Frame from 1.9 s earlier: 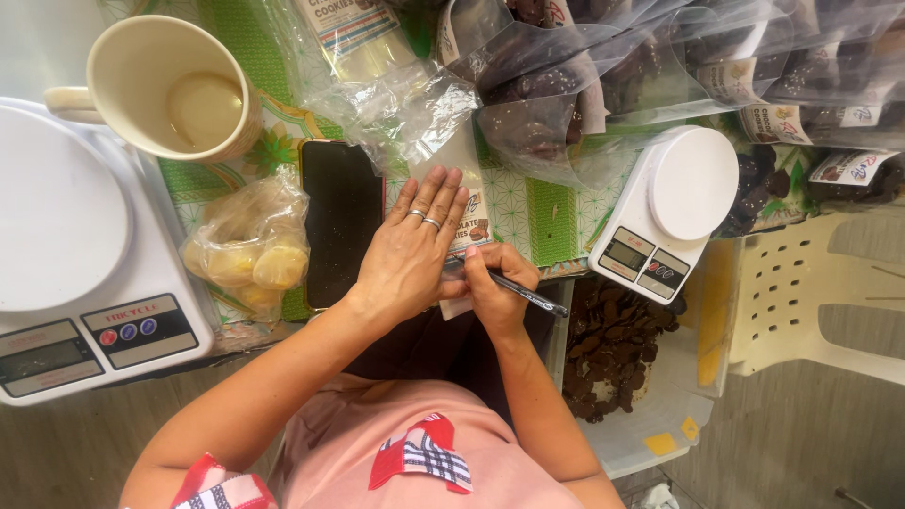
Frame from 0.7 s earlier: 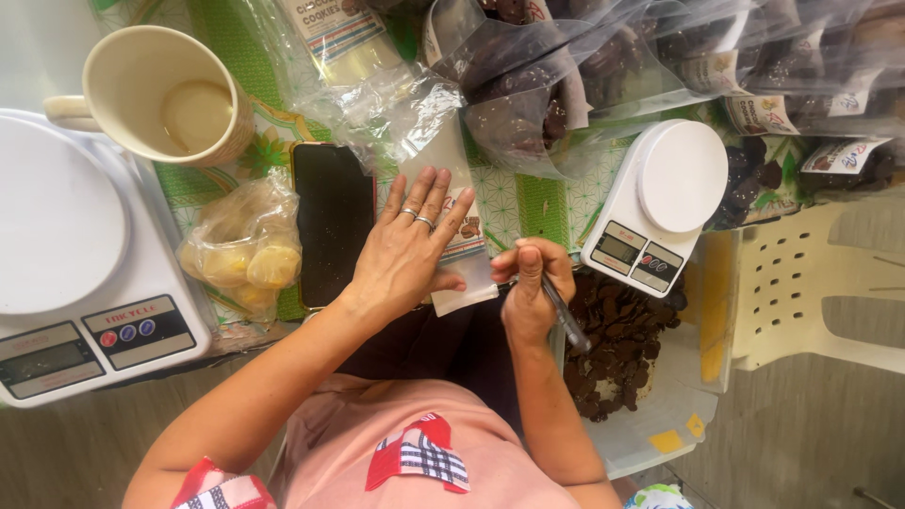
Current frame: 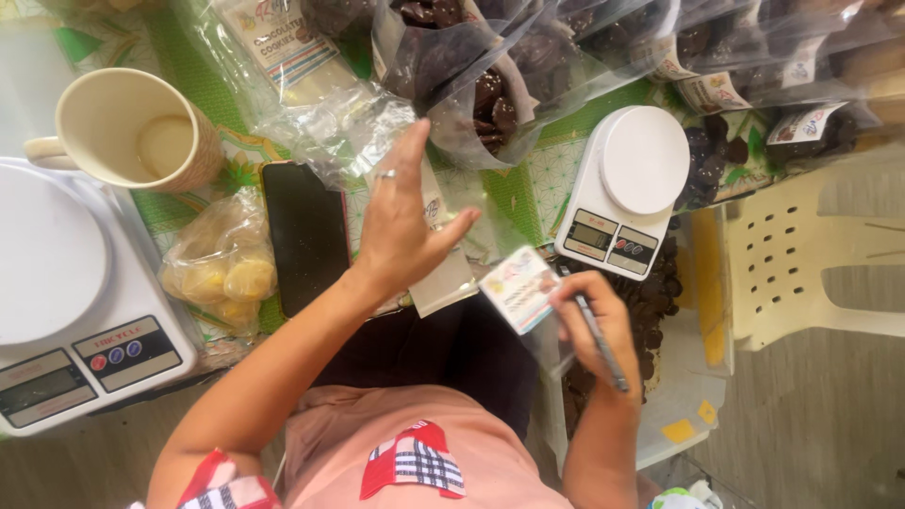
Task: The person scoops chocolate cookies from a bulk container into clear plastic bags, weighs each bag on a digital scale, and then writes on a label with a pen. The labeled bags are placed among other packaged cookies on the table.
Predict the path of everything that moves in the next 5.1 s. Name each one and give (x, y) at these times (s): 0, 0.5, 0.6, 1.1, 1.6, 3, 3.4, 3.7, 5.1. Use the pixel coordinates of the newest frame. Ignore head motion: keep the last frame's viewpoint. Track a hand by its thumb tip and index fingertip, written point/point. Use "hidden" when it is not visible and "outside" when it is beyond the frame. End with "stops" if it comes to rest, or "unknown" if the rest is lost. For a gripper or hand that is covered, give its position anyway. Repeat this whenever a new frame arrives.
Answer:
black and silver pen: (597, 335) (540, 268) (531, 263) (476, 292) (465, 297) (484, 304) (467, 280) (503, 330) (470, 298)
clear labeled cookie bag: (511, 274) (528, 203) (507, 195) stops
clear labeled cookie bag: (430, 212) (430, 212) (430, 212) (430, 212) (430, 212) (430, 212) (408, 216) (432, 255) (512, 218)
left hand: (471, 213)/(416, 121) (443, 247)/(437, 175) (428, 294)/(422, 206) (406, 302)/(394, 200) (405, 288)/(393, 206) (415, 293)/(396, 204) (405, 273)/(387, 191) (426, 294)/(368, 202) (411, 295)/(402, 215)
right hand: (555, 298)/(558, 295) (540, 230)/(560, 222) (529, 232)/(564, 216) (433, 252)/(443, 258) (424, 261)/(437, 277) (442, 266)/(452, 276) (441, 231)/(459, 225) (471, 277)/(479, 273) (423, 257)/(434, 266)

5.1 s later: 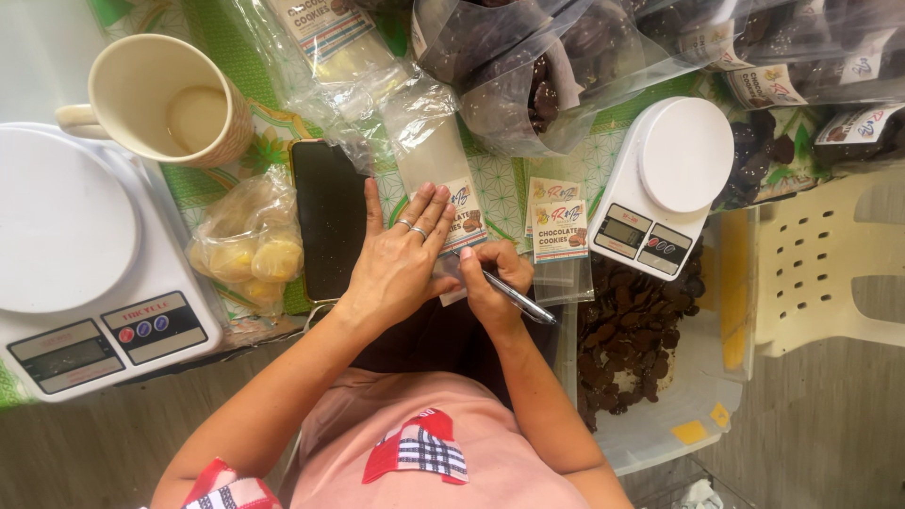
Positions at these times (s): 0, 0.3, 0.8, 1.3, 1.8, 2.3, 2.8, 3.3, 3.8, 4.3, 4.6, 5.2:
black and silver pen: (509, 293) (503, 291) (504, 295) (503, 295) (530, 289) (603, 298) (565, 299) (504, 285) (500, 284) (514, 286) (544, 289) (610, 296)
clear labeled cookie bag: (450, 201) (450, 201) (450, 201) (450, 201) (460, 225) (567, 242) (553, 219) stops
clear labeled cookie bag: hidden hidden hidden hidden (448, 203) (448, 203) (448, 203) (448, 203) (448, 203) (448, 203) (445, 205) (565, 248)
right hand: (465, 248)/(475, 259) (461, 248)/(473, 262) (462, 249)/(475, 261) (465, 253)/(477, 263) (496, 245)/(521, 236) (594, 260)/(599, 258) (527, 255)/(521, 239) (462, 252)/(472, 267) (462, 251)/(472, 266) (471, 250)/(480, 267) (524, 233)/(528, 225) (596, 260)/(599, 257)

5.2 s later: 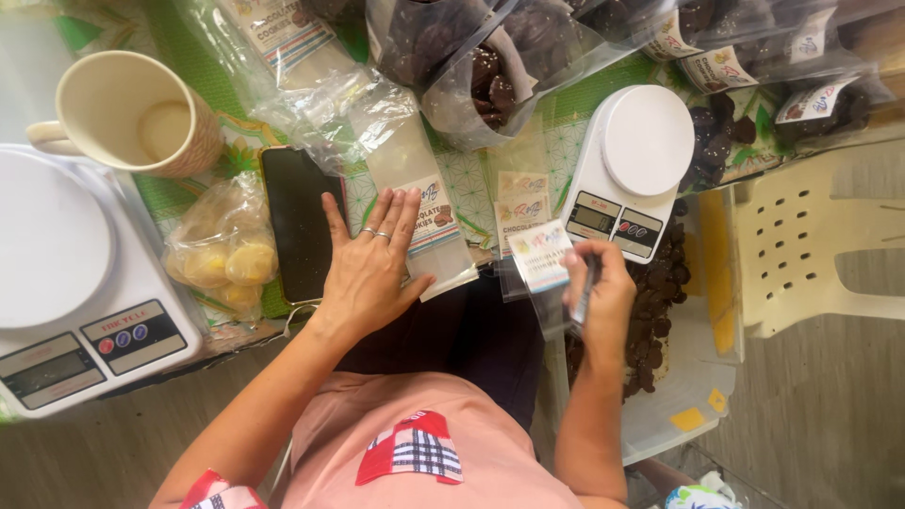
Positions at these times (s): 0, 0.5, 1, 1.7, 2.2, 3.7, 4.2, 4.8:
black and silver pen: (585, 287) (502, 286) (478, 277) (477, 280) (514, 274) (481, 277) (481, 280) (519, 282)
clear labeled cookie bag: (539, 242) (528, 213) (528, 213) (528, 213) (528, 213) hidden hidden hidden
clear labeled cookie bag: (420, 197) (420, 197) (420, 197) (420, 197) (437, 224) (532, 214) stops
clear labeled cookie bag: hidden hidden hidden hidden (427, 196) (427, 196) (427, 196) (446, 226)
left hand: (432, 277)/(409, 190) (431, 280)/(414, 201) (428, 283)/(412, 206) (429, 280)/(411, 204) (435, 274)/(427, 212) (441, 288)/(419, 198) (440, 288)/(419, 199) (438, 267)/(434, 216)
right hand: (570, 252)/(573, 249) (460, 251)/(465, 235) (438, 245)/(447, 258) (439, 248)/(448, 261) (484, 234)/(494, 227) (443, 246)/(448, 254) (444, 249)/(450, 257) (491, 238)/(510, 230)

